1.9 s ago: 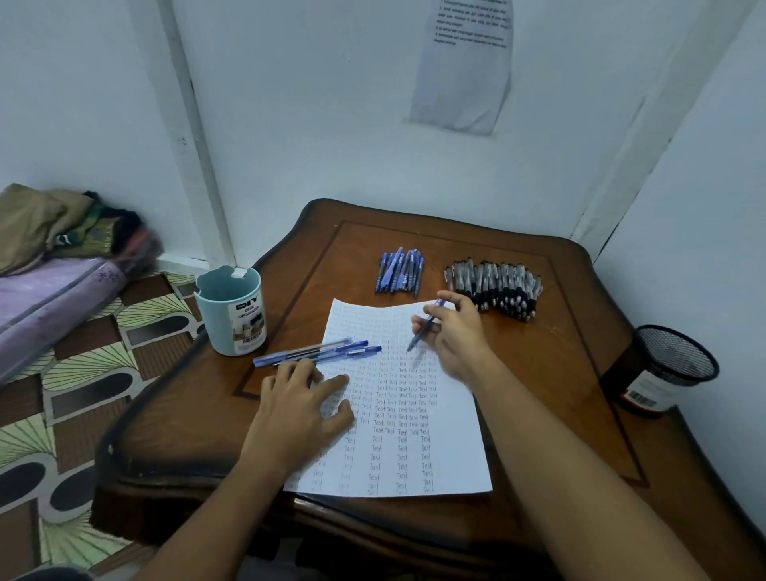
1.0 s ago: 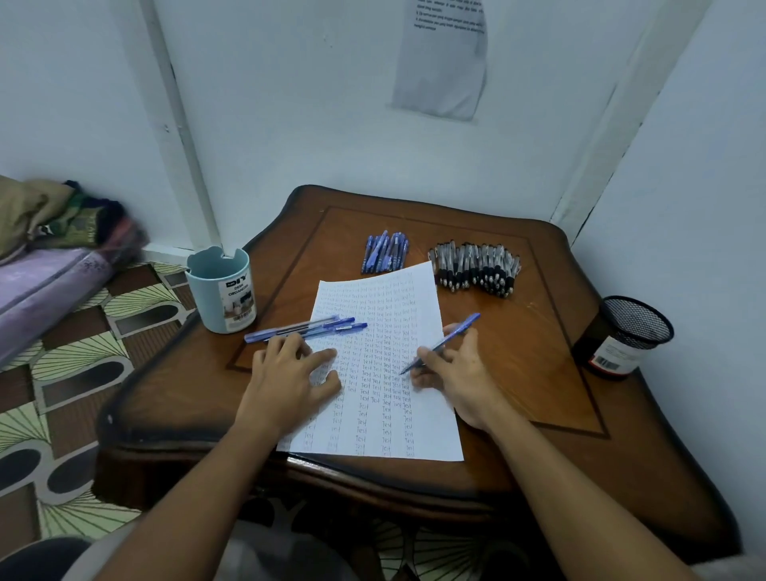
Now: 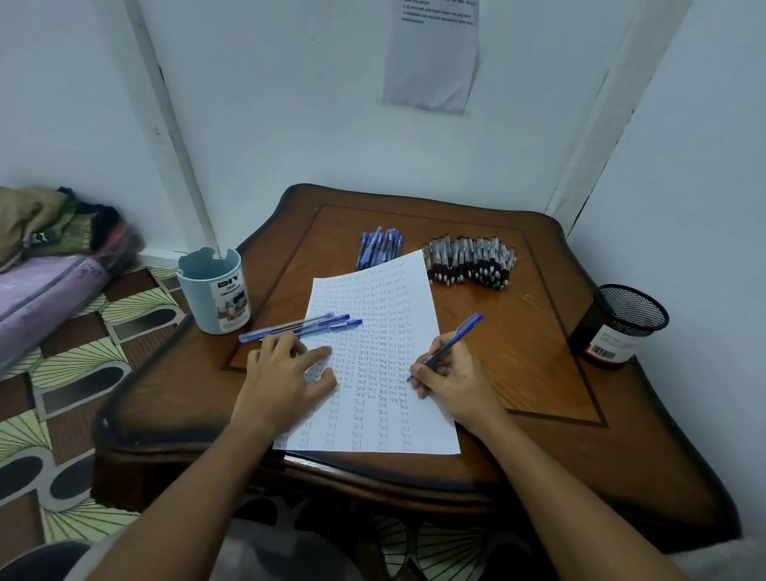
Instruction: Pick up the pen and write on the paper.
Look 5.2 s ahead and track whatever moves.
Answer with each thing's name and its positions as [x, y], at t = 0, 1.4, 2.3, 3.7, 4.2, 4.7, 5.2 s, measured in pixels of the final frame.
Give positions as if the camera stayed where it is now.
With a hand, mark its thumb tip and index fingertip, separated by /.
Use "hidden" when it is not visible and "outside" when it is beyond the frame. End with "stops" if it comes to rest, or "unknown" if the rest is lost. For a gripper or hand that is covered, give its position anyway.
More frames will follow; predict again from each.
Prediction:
blue retractable pen: [445, 346] [454, 343] [452, 347] [381, 245] hidden hidden hidden
clear ballpoint pen with blue end: [288, 326] [288, 326] [288, 326] [288, 326] [286, 327] [335, 278] [419, 308]
translucent blue pen cap: [251, 335] [251, 335] [251, 335] [251, 335] [251, 336] [313, 263] [422, 275]
right hand: [416, 368]/[431, 354] [423, 358]/[438, 349] [454, 321]/[433, 353] [371, 259]/[373, 255] [313, 312]/[309, 312] [361, 292]/[351, 286] [413, 338]/[408, 319]

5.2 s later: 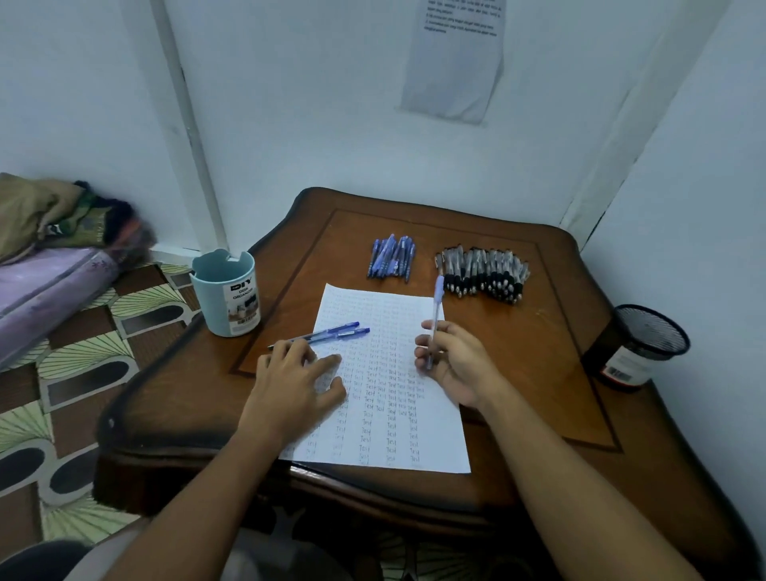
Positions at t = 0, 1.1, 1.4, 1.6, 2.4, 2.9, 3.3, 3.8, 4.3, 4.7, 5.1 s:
clear ballpoint pen with blue end: [434, 321] [440, 331] [430, 324] [449, 348] [462, 356] [463, 334] [496, 360] [467, 371] stops
translucent blue pen cap: [439, 287] [431, 301] [422, 304] [423, 318] [426, 325] stops
right hand: [426, 351]/[421, 331] [435, 319]/[422, 323] [423, 309]/[421, 334] [425, 326]/[438, 329] [456, 360]/[425, 348] [450, 361]/[441, 362] [459, 358]/[451, 365] [435, 384]/[443, 379] [429, 391]/[443, 382] [434, 389]/[446, 381] [435, 389]/[448, 383]

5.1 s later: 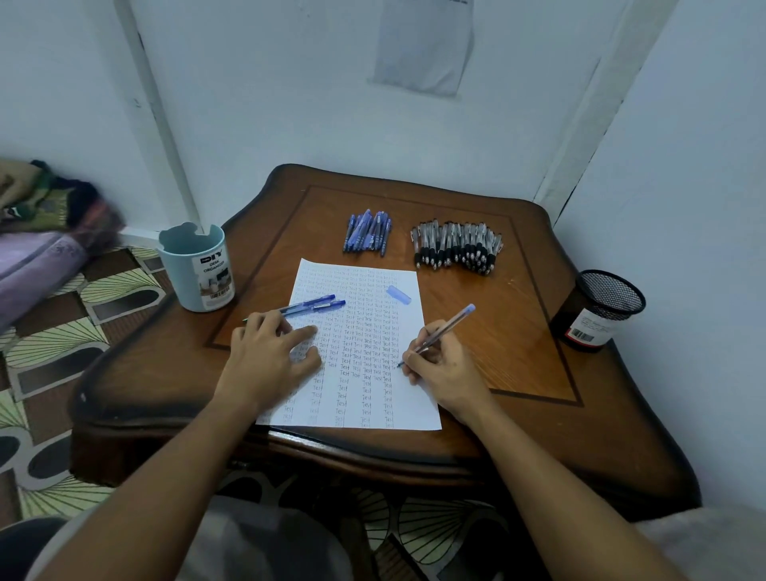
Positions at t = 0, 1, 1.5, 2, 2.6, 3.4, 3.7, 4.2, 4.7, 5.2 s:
clear ballpoint pen with blue end: [437, 334] [461, 315] [460, 319] [454, 315] [440, 318] [417, 326] [419, 321] [425, 284] [393, 231] [380, 232]
translucent blue pen cap: [399, 295] [399, 295] [402, 298] [378, 316] [378, 328] [379, 329] [385, 328] [408, 315] [384, 259] hidden
left hand: [315, 350]/[314, 332] [345, 316]/[346, 310] [398, 298]/[406, 283] [375, 319]/[373, 311] [368, 332]/[369, 324] [367, 337]/[370, 330] [368, 341]/[373, 328] [330, 336]/[326, 336] [324, 348]/[332, 335] [330, 348]/[330, 333]
right hand: [407, 354]/[419, 347] [442, 310]/[435, 309] [453, 307]/[440, 303] [443, 307]/[439, 314] [431, 314]/[465, 302] [421, 323]/[426, 322] [406, 324]/[407, 318] [416, 275]/[415, 282] [380, 238]/[381, 247] [370, 239]/[377, 241]

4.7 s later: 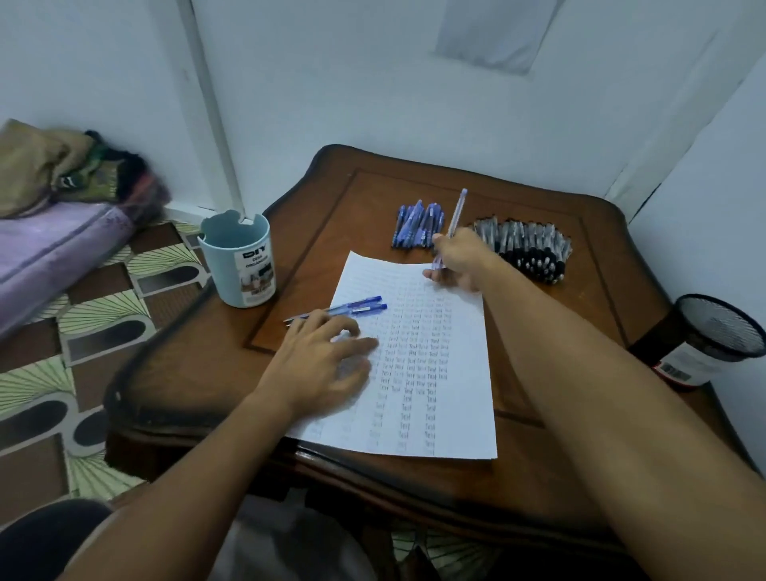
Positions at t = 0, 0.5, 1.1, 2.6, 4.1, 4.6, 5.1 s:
clear ballpoint pen with blue end: [450, 230] [433, 228] hidden hidden hidden hidden hidden
blue retractable pen: [335, 309] [335, 309] [335, 309] [469, 326] [493, 360] [501, 358] [500, 358]
right hand: [435, 237]/[434, 247] [421, 235]/[428, 238] [383, 269]/[375, 259] [463, 305]/[466, 290] [454, 371]/[473, 359] stops

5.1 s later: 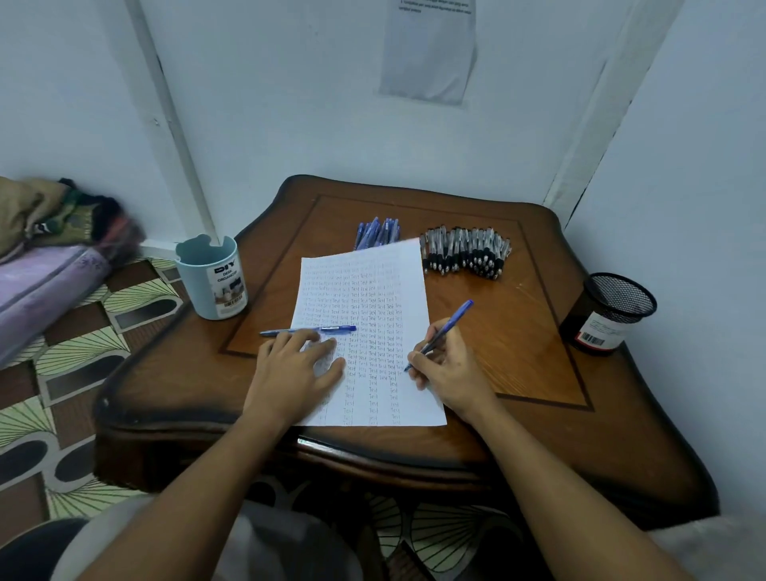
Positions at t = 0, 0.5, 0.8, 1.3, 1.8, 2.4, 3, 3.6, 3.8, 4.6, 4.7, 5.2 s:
blue retractable pen: [439, 335] [438, 335] [438, 339] [439, 337] [400, 250] [382, 238] hidden hidden hidden hidden hidden hidden
blue retractable pen: [309, 331] [309, 331] [309, 331] [309, 331] [309, 331] [309, 331] [309, 331] [349, 305] [397, 306] [426, 335] [430, 336] [441, 342]
right hand: [412, 354]/[427, 342] [435, 316]/[426, 340] [448, 308]/[424, 342] [447, 311]/[426, 341] [391, 281]/[389, 265] [379, 249]/[383, 249] [343, 297]/[343, 297] [379, 302]/[375, 294] [415, 283]/[410, 283] [429, 309]/[422, 317] [429, 318]/[433, 320] [410, 362]/[426, 349]

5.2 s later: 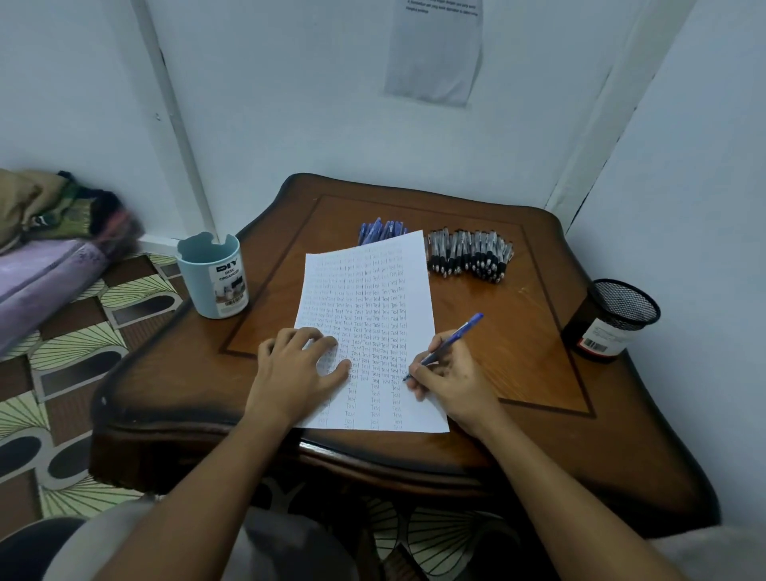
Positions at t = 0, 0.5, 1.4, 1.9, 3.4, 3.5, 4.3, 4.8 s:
blue retractable pen: [444, 346] [439, 350] [442, 347] [443, 348] [417, 310] [396, 326] [398, 331] [401, 306]
light blue pen holder: [213, 277] [213, 277] [213, 277] [213, 277] [213, 277] [213, 277] [215, 274] [228, 263]
left hand: [346, 362]/[337, 344] [347, 363]/[337, 346] [347, 362]/[337, 345] [346, 363]/[336, 345] [349, 364]/[345, 345] [349, 364]/[344, 345] [257, 300]/[185, 286] [259, 281]/[205, 263]
right hand: [412, 366]/[429, 352] [411, 369]/[425, 356] [414, 368]/[427, 355] [416, 368]/[429, 355] [410, 303]/[399, 304] [404, 320]/[391, 319] [398, 331]/[392, 326] [407, 303]/[393, 298]

